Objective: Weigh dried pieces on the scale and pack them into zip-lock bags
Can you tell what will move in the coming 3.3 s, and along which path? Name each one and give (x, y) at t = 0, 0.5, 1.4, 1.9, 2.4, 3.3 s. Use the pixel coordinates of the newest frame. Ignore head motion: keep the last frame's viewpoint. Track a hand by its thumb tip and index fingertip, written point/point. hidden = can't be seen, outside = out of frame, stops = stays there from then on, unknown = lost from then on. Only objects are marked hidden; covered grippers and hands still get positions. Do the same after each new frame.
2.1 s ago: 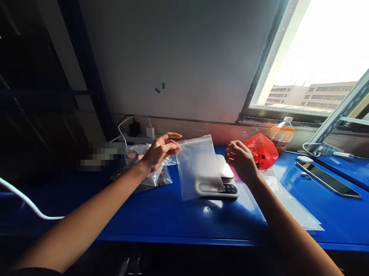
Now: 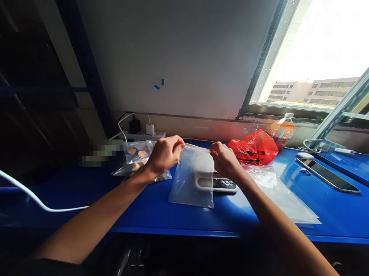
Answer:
clear zip-lock bag: (194, 176) (201, 171) (279, 190) stops
clear zip-lock bag: hidden hidden (172, 153) (175, 153) (181, 170) (180, 173)
left hand: (184, 146)/(184, 149) (183, 143)/(182, 144) (182, 151)/(188, 148) (187, 147)/(188, 147) (198, 166)/(198, 167) (194, 161)/(195, 162)
right hand: (213, 155)/(210, 153) (216, 148)/(214, 147) (270, 158)/(274, 156) (214, 139)/(215, 139) (194, 160)/(195, 154) (200, 160)/(200, 157)

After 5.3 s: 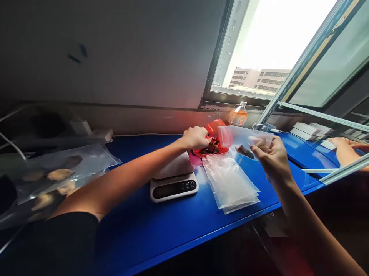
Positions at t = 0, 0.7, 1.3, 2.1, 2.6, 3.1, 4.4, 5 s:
clear zip-lock bag: hidden (214, 121) (225, 115) (229, 111) (181, 130) (147, 140) (178, 215) (169, 201)
left hand: (208, 143)/(206, 143) (200, 132)/(195, 129) (203, 152)/(202, 148) (177, 158)/(178, 156) (163, 159)/(164, 165) (107, 137)/(113, 138) (156, 175)/(150, 184) (146, 173)/(145, 182)

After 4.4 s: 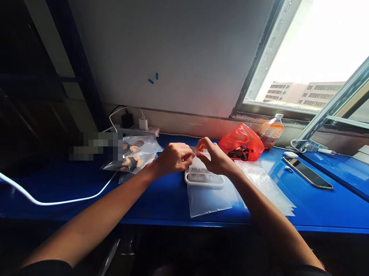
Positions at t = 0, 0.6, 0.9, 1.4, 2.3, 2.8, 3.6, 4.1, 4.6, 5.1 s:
clear zip-lock bag: (208, 188) (203, 173) (196, 159) (198, 164) (216, 147) (262, 184) stops
clear zip-lock bag: (135, 146) (135, 146) (135, 146) (135, 146) (135, 146) (143, 147) (173, 159) (172, 162) (174, 164) (175, 166)
left hand: (193, 156)/(187, 164) (190, 150)/(187, 157) (179, 137)/(179, 146) (181, 140)/(181, 149) (186, 151)/(185, 155) (148, 149)/(143, 142) (180, 156)/(179, 154) (189, 151)/(186, 157) (192, 153)/(186, 157) (190, 157)/(187, 161)
right hand: (198, 154)/(198, 149) (214, 145)/(217, 139) (227, 135)/(226, 131) (215, 142)/(217, 146) (237, 129)/(238, 131) (263, 161)/(268, 163) (189, 145)/(191, 141) (186, 150)/(190, 142) (182, 153)/(189, 144) (188, 154)/(190, 146)

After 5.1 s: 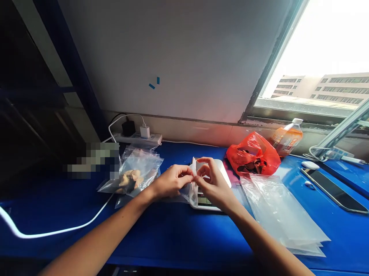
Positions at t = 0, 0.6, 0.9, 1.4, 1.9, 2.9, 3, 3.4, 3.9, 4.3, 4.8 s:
clear zip-lock bag: (180, 187) (180, 191) (181, 194) (187, 190) (182, 192) (210, 153) (224, 176) (328, 171) (295, 162) (274, 157) (264, 149)
red plastic bag: (253, 156) (253, 156) (253, 156) (253, 156) (253, 156) (253, 156) (253, 156) (261, 158) (251, 160) (252, 159) (256, 160)
left hand: (196, 179)/(193, 182) (200, 176)/(193, 181) (198, 177)/(193, 183) (197, 175)/(190, 185) (192, 177)/(185, 184) unknown
right hand: (194, 176)/(196, 163) (197, 177)/(197, 171) (197, 178)/(196, 180) (201, 174)/(195, 175) (196, 196)/(190, 164) (222, 158)/(201, 167) (232, 160)/(210, 163) (318, 182)/(350, 176) unknown

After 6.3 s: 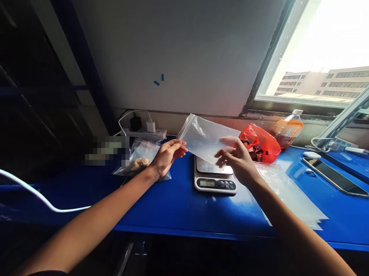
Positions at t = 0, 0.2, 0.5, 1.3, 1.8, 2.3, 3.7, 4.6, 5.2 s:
clear zip-lock bag: (209, 140) (206, 148) (215, 158) (204, 185) (205, 201) (203, 198) (200, 182) (285, 191) (285, 191)
left hand: (184, 143)/(185, 145) (183, 141)/(182, 143) (189, 148)/(188, 150) (193, 154)/(190, 148) (202, 162)/(196, 157) (200, 158)/(198, 161) (189, 146)/(187, 149) (218, 190)/(220, 190) (222, 223)/(215, 214)
right hand: (219, 151)/(222, 142) (225, 148)/(221, 148) (244, 144)/(225, 148) (219, 162)/(215, 150) (203, 165)/(197, 152) (203, 163)/(203, 154) (238, 165)/(233, 162) (287, 161)/(294, 161) (200, 170)/(200, 177)

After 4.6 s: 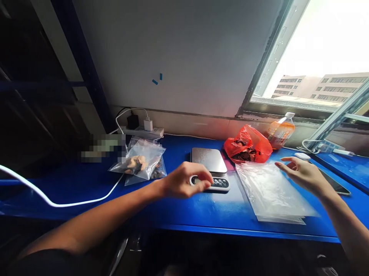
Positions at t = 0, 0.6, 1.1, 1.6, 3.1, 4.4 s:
zip-lock bag with dried pieces: (138, 161) (138, 161) (140, 165) (141, 164) (140, 165) (172, 185)
left hand: (210, 187)/(212, 187) (211, 217)/(206, 209) (150, 144)/(152, 143) (152, 146)/(153, 146) (150, 151)/(151, 151) (193, 167)/(191, 167)
right hand: (277, 162)/(284, 162) (193, 168)/(193, 175) (200, 178)/(200, 182) (202, 170)/(203, 177) (203, 169)/(204, 172) (198, 166)/(204, 162)

